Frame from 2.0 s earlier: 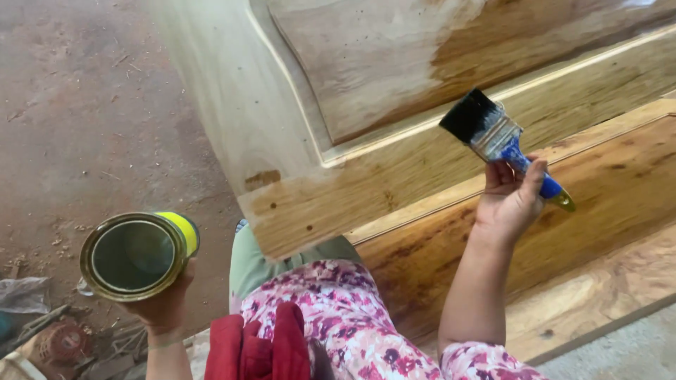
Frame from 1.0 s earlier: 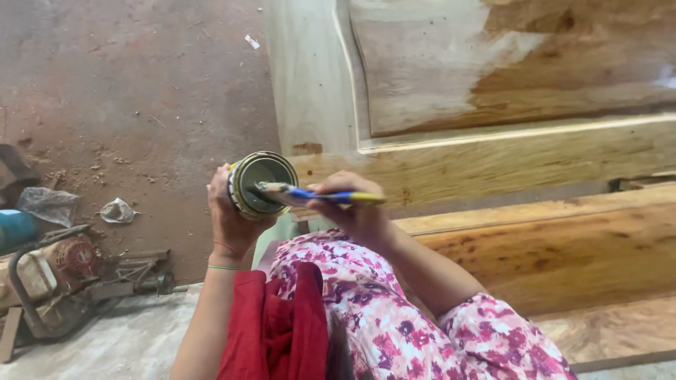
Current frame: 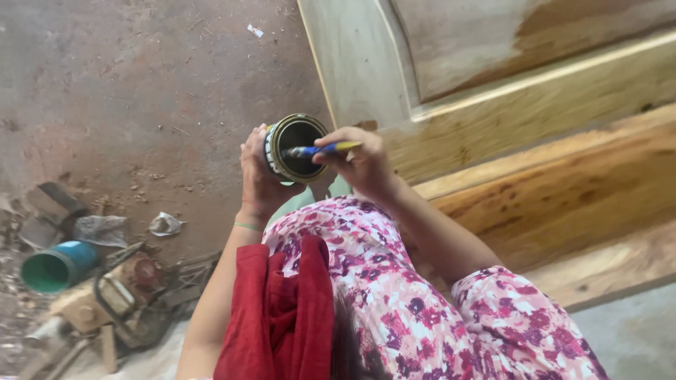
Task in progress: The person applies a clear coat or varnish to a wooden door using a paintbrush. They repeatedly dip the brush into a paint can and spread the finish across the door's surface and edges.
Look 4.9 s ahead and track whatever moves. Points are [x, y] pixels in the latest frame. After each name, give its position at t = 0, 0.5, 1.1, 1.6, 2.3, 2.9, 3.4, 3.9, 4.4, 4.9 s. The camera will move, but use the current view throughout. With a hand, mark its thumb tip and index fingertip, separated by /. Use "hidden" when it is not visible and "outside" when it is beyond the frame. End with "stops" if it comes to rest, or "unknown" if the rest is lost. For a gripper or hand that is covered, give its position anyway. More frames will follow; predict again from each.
open varnish can with yellow label: [296, 149] [287, 123] [281, 59] outside outside outside outside outside outside outside
paintbrush with blue and yellow handle: [315, 151] [341, 128] [401, 123] [410, 141] outside outside [416, 16] [430, 99] [438, 75] outside
left hand: [306, 179]/[264, 129] [283, 158]/[260, 89] [286, 106]/[253, 19] [219, 18]/outside outside outside outside outside outside outside
right hand: [312, 155]/[315, 143] [347, 119]/[357, 124] [423, 136]/[421, 144] [424, 148]/[427, 155] outside outside [442, 8]/[443, 12] [452, 99]/[455, 98] [465, 71]/[462, 74] outside

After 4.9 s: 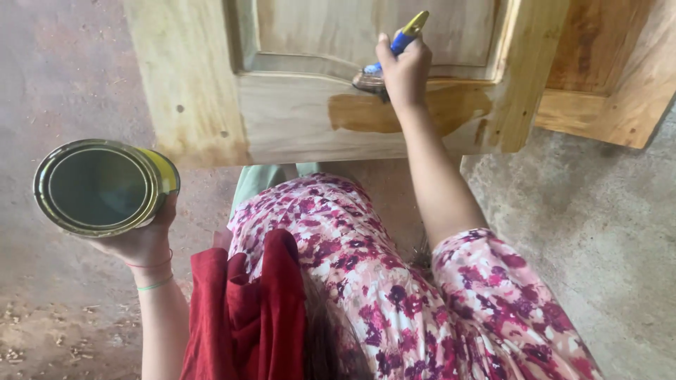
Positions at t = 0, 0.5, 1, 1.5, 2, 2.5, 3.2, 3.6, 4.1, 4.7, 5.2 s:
open varnish can with yellow label: [103, 188] [39, 170] [23, 153] [19, 151] [37, 140] [43, 150] [39, 156] [40, 156] [38, 156] [58, 146] [52, 154]
paintbrush with blue and yellow handle: [384, 60] [247, 48] [285, 53] [424, 95] [316, 100] [409, 108] [308, 111] [232, 134] [419, 139] [256, 160] [385, 165]
left hand: [168, 191]/[73, 207] [117, 177]/outside [102, 170]/outside [101, 166]/outside [115, 160]/outside [121, 163]/outside [117, 169]/outside [117, 168]/outside [117, 167]/outside [130, 166]/[15, 147] [126, 168]/[2, 164]
right hand: [383, 36]/[389, 47] [237, 16]/[250, 30] [281, 22]/[292, 43] [426, 67]/[425, 84] [315, 94]/[321, 95] [406, 101]/[409, 98] [304, 116]/[302, 113] [229, 142]/[231, 139] [422, 140]/[425, 137] [253, 162]/[255, 155] [379, 165]/[377, 167]

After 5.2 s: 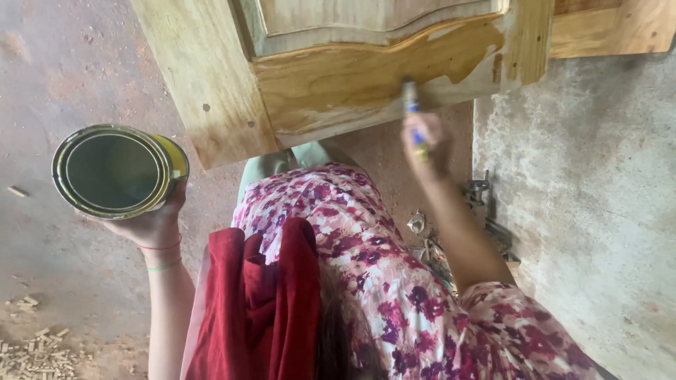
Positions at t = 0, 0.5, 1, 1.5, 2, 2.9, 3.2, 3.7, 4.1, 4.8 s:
open varnish can with yellow label: [117, 172] [157, 166] [222, 152] [226, 137] [238, 123] [200, 124] [201, 129] [216, 136] [243, 130] [253, 134]
paintbrush with blue and yellow handle: [414, 118] [309, 136] [249, 169] [270, 134] [302, 120] [353, 121] [346, 125] [490, 106] [369, 136] [553, 88]
left hand: [178, 175]/[82, 187] [207, 170]/[102, 173] [256, 164]/[177, 139] [261, 151]/[181, 117] [276, 141]/[198, 104] [236, 141]/[157, 124] [244, 147]/[159, 133] [256, 147]/[186, 139] [277, 140]/[222, 131] [284, 144]/[240, 146]
right hand: [408, 119]/[406, 122] [310, 139]/[313, 130] [241, 164]/[239, 154] [267, 141]/[263, 126] [295, 129]/[304, 125] [364, 118]/[360, 115] [356, 123]/[353, 119] [503, 104]/[505, 104] [369, 141]/[373, 139] [549, 88]/[559, 86]

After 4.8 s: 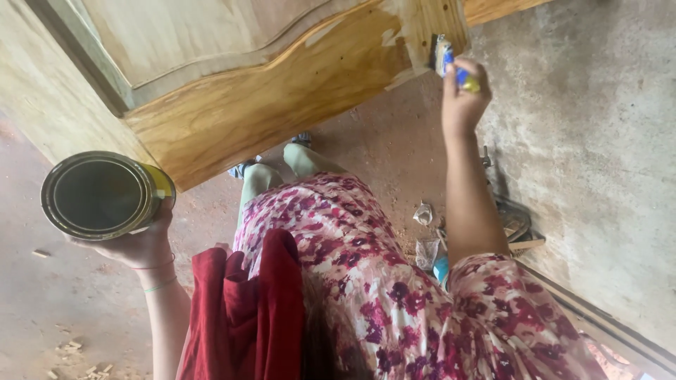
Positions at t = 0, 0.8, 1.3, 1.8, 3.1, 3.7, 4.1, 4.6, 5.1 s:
open varnish can with yellow label: [103, 196] [131, 197] [139, 194] [135, 205] [132, 210] [135, 216] [147, 207] [168, 202] [161, 177]
paintbrush with blue and yellow handle: [451, 63] [491, 43] [388, 48] [371, 28] outside outside outside outside [428, 27]
left hand: [165, 192]/[67, 218] [185, 187]/[105, 212] [191, 180]/[113, 210] [185, 192]/[110, 229] [184, 197]/[109, 239] [188, 201]/[111, 238] [199, 192]/[121, 233] [217, 192]/[144, 221] [212, 182]/[130, 203]
right hand: [448, 64]/[456, 60] [497, 38]/[501, 36] [387, 46]/[389, 44] [368, 41]/[369, 48] outside outside outside outside [427, 46]/[434, 35]

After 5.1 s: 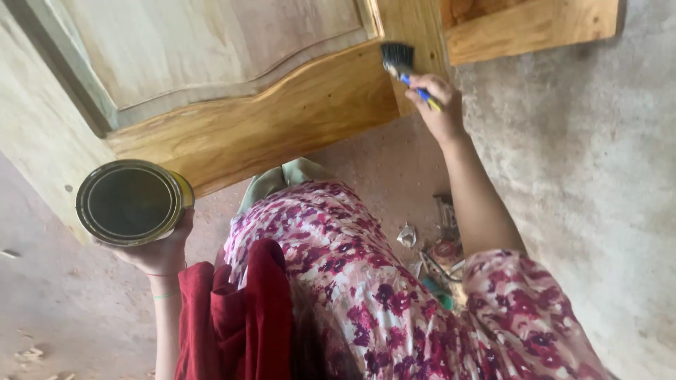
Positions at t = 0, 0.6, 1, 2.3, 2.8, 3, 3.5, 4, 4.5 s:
open varnish can with yellow label: [132, 203] [129, 173] [134, 178] [226, 157] [230, 155] [223, 166] [218, 184] [235, 186] [272, 170]
paintbrush with blue and yellow handle: [409, 77] [466, 113] [443, 113] [498, 32] [479, 71] [473, 75] [452, 13] [445, 56] [390, 38]
left hand: [186, 207]/[95, 231] [179, 191]/[85, 188] [183, 194]/[90, 199] [265, 167]/[201, 169] [270, 164]/[207, 159] [265, 172]/[198, 172] [258, 187]/[198, 204] [276, 188]/[206, 195] [307, 175]/[233, 176]
right hand: [407, 93]/[413, 86] [467, 116]/[471, 112] [454, 113]/[458, 112] [497, 21]/[505, 23] [479, 65]/[487, 63] [469, 68]/[482, 69] outside/[457, 12] [445, 56]/[450, 51] [399, 20]/[397, 18]

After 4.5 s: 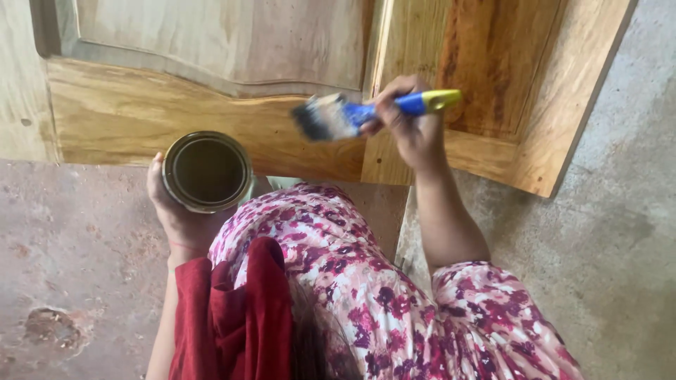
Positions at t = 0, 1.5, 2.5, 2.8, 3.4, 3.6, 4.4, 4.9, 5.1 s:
open varnish can with yellow label: [207, 172] [241, 138] [238, 126] [227, 142] [196, 201] [203, 208] [339, 234] [353, 234] [368, 217]
paintbrush with blue and yellow handle: [370, 112] [261, 144] [410, 114] [423, 97] [386, 71] [370, 78] [384, 46] outside outside
left hand: [242, 193]/[159, 159] [255, 167]/[204, 112] [247, 167]/[199, 103] [252, 175]/[180, 129] [227, 217]/[150, 196] [236, 220]/[161, 207] [370, 230]/[323, 249] [373, 215]/[342, 253] [393, 197]/[365, 237]
right hand: [382, 101]/[383, 100] [249, 153]/[254, 146] [425, 92]/[431, 97] [423, 90]/[440, 86] [384, 55]/[392, 62] [357, 67]/[369, 67] [369, 27]/[377, 27] outside outside

